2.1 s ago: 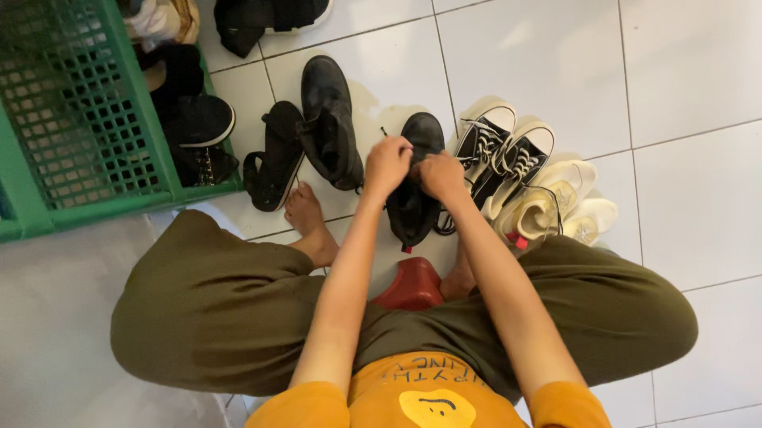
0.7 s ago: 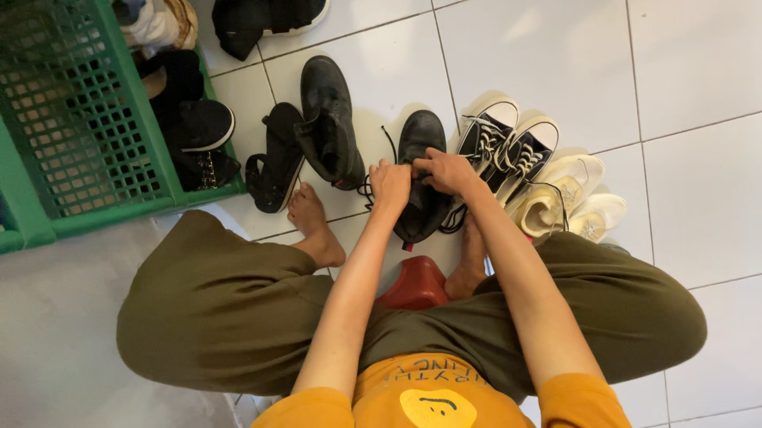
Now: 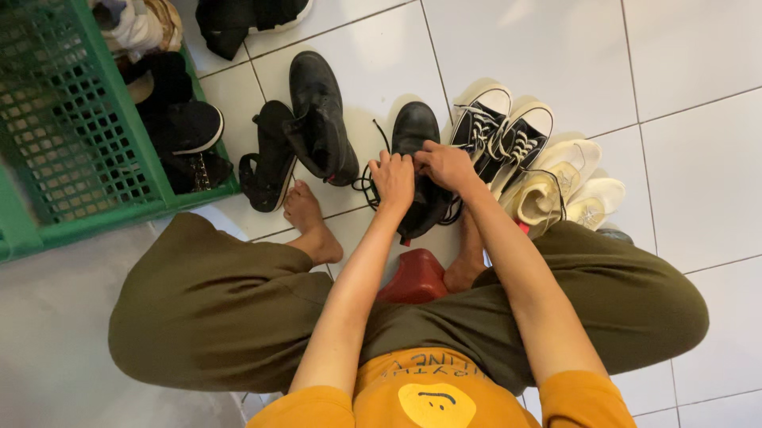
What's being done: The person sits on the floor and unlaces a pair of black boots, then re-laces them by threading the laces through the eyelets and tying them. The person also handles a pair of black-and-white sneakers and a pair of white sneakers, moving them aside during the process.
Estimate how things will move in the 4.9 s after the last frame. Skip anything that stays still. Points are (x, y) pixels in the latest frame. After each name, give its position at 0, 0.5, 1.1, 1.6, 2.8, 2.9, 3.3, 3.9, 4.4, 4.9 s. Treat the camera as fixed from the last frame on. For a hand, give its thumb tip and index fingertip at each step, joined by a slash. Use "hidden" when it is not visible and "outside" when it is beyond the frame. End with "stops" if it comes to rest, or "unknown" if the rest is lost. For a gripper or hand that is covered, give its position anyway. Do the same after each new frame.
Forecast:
black leather boot: (416, 170) (415, 170) (418, 171) (413, 172) (408, 171) (409, 171) (406, 175) (399, 178) (408, 147) (410, 152)
left hand: (405, 165)/(406, 165) (411, 177)/(407, 174) (413, 166)/(403, 167) (406, 165)/(402, 166) (403, 170)/(399, 167) (403, 169)/(400, 167) (405, 163)/(399, 172) (395, 179)/(394, 180) (414, 168)/(408, 165) (404, 177)/(401, 170)

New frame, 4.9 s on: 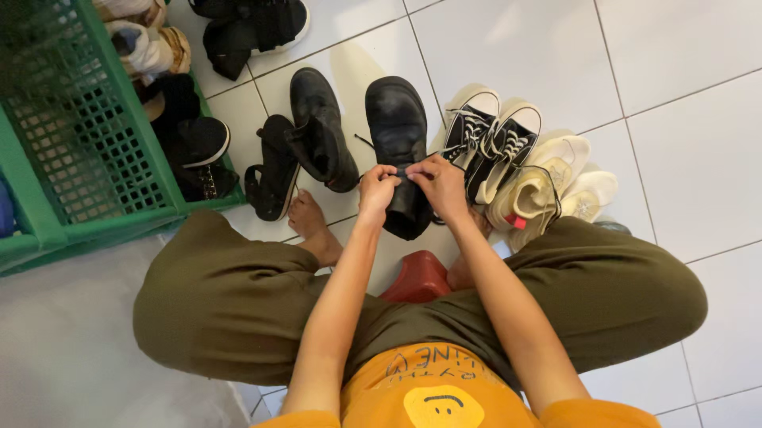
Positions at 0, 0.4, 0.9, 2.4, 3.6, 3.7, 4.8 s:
left hand: (396, 182)/(393, 174) (396, 185)/(391, 177) (389, 188)/(387, 180) (388, 188)/(386, 170) (390, 191)/(387, 172) (391, 189)/(387, 169) (388, 187)/(401, 156)

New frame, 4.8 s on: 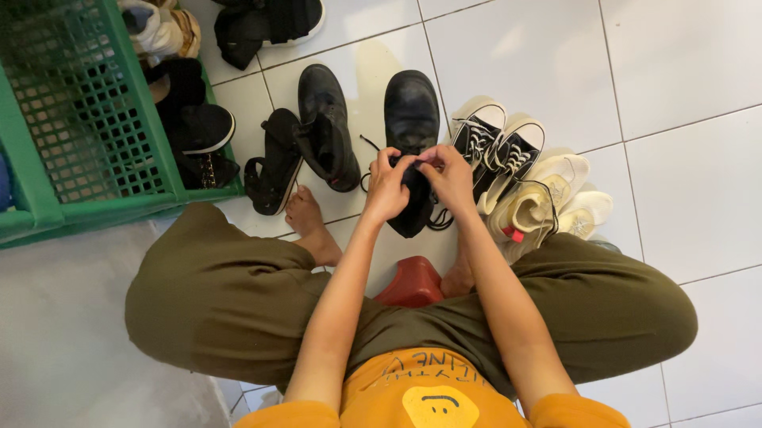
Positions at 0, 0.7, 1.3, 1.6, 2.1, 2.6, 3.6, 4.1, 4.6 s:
black leather boot: (411, 151) (409, 157) (385, 162) (406, 163) stops
black shoelace: (417, 164) (421, 167) (440, 186) (432, 192) (441, 179) (431, 195) (435, 181) (427, 180) (426, 181)
left hand: (400, 188)/(415, 158) (400, 189)/(410, 169) (383, 181)/(379, 141) (402, 191)/(402, 150) (405, 186)/(392, 148) (406, 186)/(395, 147) (397, 179)/(396, 164) (379, 178)/(382, 169) (372, 166)/(376, 170)
right hand: (420, 166)/(424, 158) (424, 158)/(432, 154) (468, 142)/(472, 140) (413, 175)/(425, 161) (452, 150)/(455, 151) (413, 176)/(423, 163) (434, 162)/(441, 162) (431, 162)/(436, 160) (430, 162)/(434, 160)

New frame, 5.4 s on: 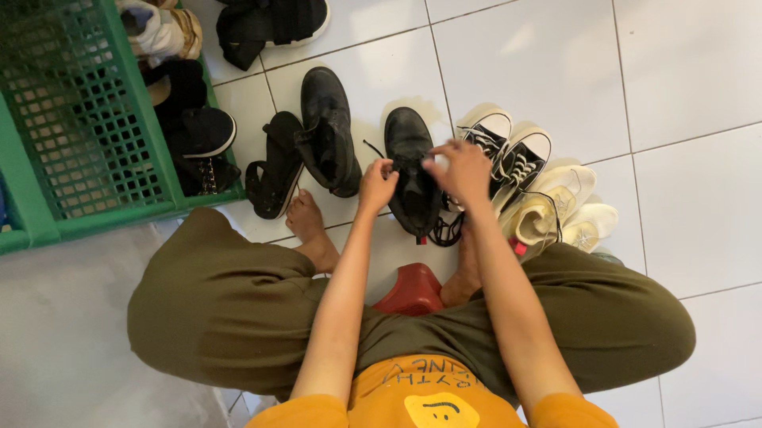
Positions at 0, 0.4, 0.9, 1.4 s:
black shoelace: (431, 183) (432, 178) (444, 183) (450, 181)
left hand: (394, 173)/(390, 161) (390, 177)/(394, 165) (412, 192)/(414, 167) (405, 206)/(419, 182)
right hand: (428, 164)/(435, 153) (437, 168)/(436, 167) (443, 167)/(446, 163) (454, 151)/(456, 150)

